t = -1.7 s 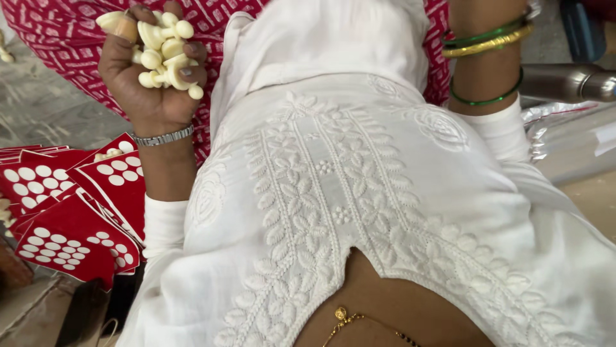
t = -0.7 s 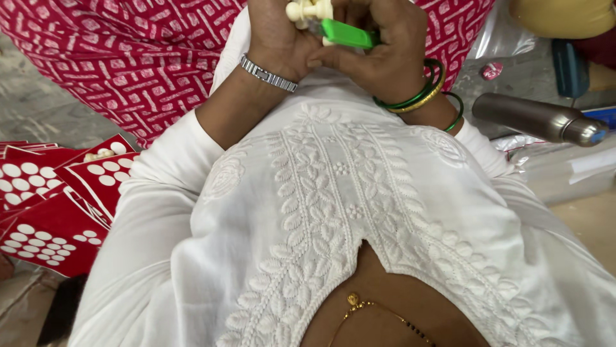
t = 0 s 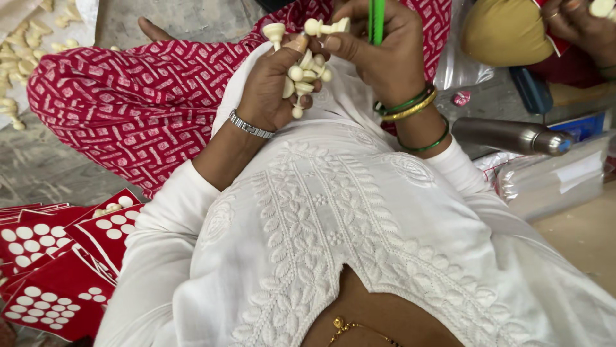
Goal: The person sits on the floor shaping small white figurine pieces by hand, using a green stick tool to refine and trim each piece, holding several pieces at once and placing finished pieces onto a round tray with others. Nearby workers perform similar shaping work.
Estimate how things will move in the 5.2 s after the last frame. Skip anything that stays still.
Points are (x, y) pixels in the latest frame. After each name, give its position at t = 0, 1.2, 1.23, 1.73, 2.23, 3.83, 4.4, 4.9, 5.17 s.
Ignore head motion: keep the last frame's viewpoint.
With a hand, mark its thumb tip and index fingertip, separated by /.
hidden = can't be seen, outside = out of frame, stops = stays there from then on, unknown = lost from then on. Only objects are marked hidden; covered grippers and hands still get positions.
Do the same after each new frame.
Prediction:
green craft knife: (377, 19) hidden hidden (331, 20) (326, 16) hidden outside stops
bunch of white chess pieces: (303, 73) (285, 61) (285, 63) (284, 46) (281, 51) (257, 27) (257, 25) stops
white chess rook: (335, 28) (323, 61) stops
white chess pawn: (274, 35) hidden hidden (252, 18) (246, 17) outside outside outside outside
left hand: (299, 37)/(315, 46) (289, 37)/(291, 38) (288, 37)/(290, 38) (284, 13)/(286, 18) (283, 12)/(288, 6) (265, 4)/(264, 12) (272, 2)/outside outside (269, 2)/outside
right hand: (325, 40)/(334, 18) (360, 29)/(363, 47) (360, 29)/(362, 47) (339, 30)/(330, 9) (340, 29)/(328, 2) (329, 16)/(335, 30) (348, 11)/(347, 14) (349, 6)/(353, 30) (350, 3)/(354, 18)

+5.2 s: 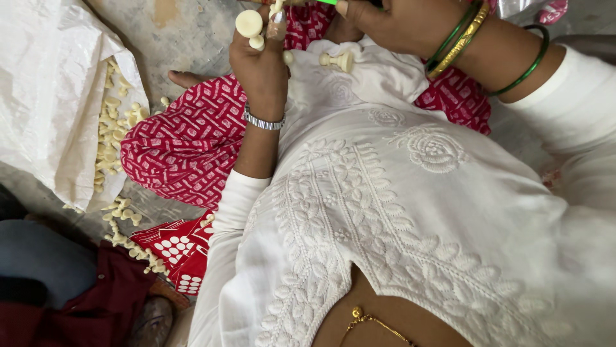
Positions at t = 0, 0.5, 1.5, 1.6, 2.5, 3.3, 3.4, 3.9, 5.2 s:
green craft knife: (327, 2) outside outside outside (345, 1) outside outside outside (287, 1)
bunch of white chess pieces: (271, 43) (268, 40) (263, 39) (264, 38) (288, 70) (277, 66) (277, 68) (284, 72) (289, 88)
white chess pawn: (277, 8) (275, 4) outside outside (318, 38) outside outside outside hidden
white chess pawn: (250, 27) (247, 20) (243, 21) (243, 19) (264, 53) (234, 47) (234, 48) (237, 49) (292, 55)
left hand: (278, 22)/(272, 7) (274, 15)/(270, 3) (270, 19)/(264, 4) (271, 16)/(265, 1) (305, 49)/(309, 40) (270, 32)/(285, 29) (271, 33)/(285, 30) (265, 34)/(291, 38) (293, 69)/(298, 56)
right hand: (344, 7)/(355, 12) (342, 3)/(350, 13) (334, 2)/(340, 9) outside/(341, 6) (322, 27)/(313, 26) outside outside outside (288, 45)/(283, 43)

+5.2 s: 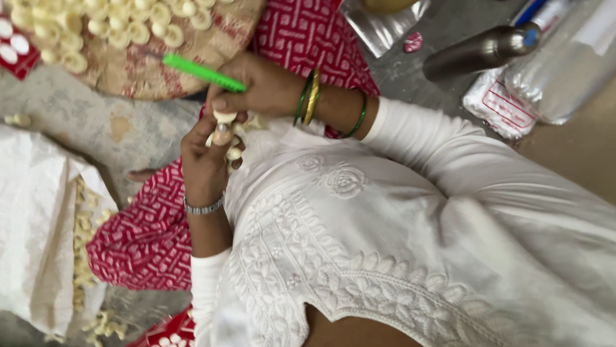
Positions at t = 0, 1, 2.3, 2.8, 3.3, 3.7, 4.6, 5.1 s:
green craft knife: (204, 73) (246, 80) (257, 67) (261, 78) (265, 87) (268, 95) (248, 55) (285, 23)
bunch of white chess pieces: (232, 145) (220, 130) (237, 130) (226, 138) (216, 145) (208, 151) (236, 125) (232, 104)
white chess rook: (254, 122) (254, 122) (254, 122) (254, 122) (251, 117) (249, 111) (196, 73) hidden
left hand: (229, 127)/(233, 116) (209, 101)/(221, 107) (224, 99)/(241, 99) unknown
right hand: (215, 107)/(213, 108) (256, 80)/(265, 89) (245, 75)/(249, 73) unknown

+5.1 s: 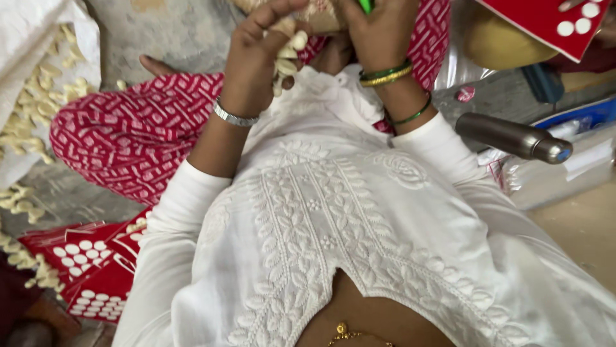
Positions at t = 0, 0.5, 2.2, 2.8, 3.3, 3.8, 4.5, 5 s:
green craft knife: (366, 5) (356, 38) hidden (308, 50) (378, 17) outside outside outside
bunch of white chess pieces: (288, 56) (288, 62) (295, 74) (297, 81) (296, 8) hidden hidden hidden
left hand: (287, 27)/(300, 12) (271, 25)/(297, 39) (280, 35)/(306, 45) (286, 39)/(307, 40) (293, 12)/(283, 7) (278, 2)/outside outside outside
right hand: outside (318, 37)/(322, 38) unknown

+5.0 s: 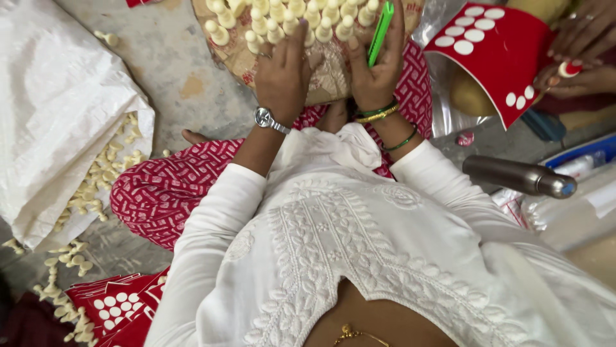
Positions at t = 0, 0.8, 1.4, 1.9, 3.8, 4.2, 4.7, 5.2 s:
green craft knife: (381, 34) (326, 113) (367, 92) (371, 101) (360, 88) (350, 89) (327, 97) (312, 98)
bunch of white chess pieces: hidden (297, 105) (312, 121) (321, 109) hidden (306, 107) (274, 103) (274, 98)
left hand: (317, 54)/(302, 21) (285, 79)/(285, 68) (310, 98)/(310, 102) (325, 109)/(320, 105) unknown
right hand: (351, 41)/(393, 3) (304, 133)/(308, 109) (334, 93)/(341, 95) (339, 102)/(344, 104) (326, 88)/(328, 92) (324, 86)/(323, 92) (327, 103)/(326, 101) (322, 109)/(329, 118)

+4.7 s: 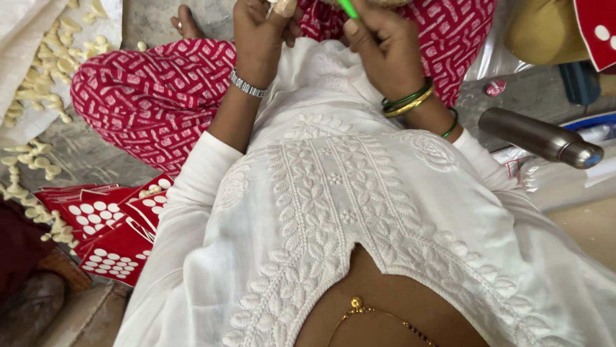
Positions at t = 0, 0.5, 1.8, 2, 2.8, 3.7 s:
green craft knife: (348, 9) (329, 7) (333, 4) (333, 3) (347, 8) (353, 11)
bunch of white chess pieces: (277, 6) outside outside outside outside outside
left hand: outside/(293, 5) outside outside outside outside/(304, 2) outside/(303, 4)
right hand: (348, 18)/(345, 14) (341, 25)/(345, 39) (341, 22)/(348, 41) (340, 20)/(348, 32) (356, 18)/(364, 45) (361, 22)/(369, 41)

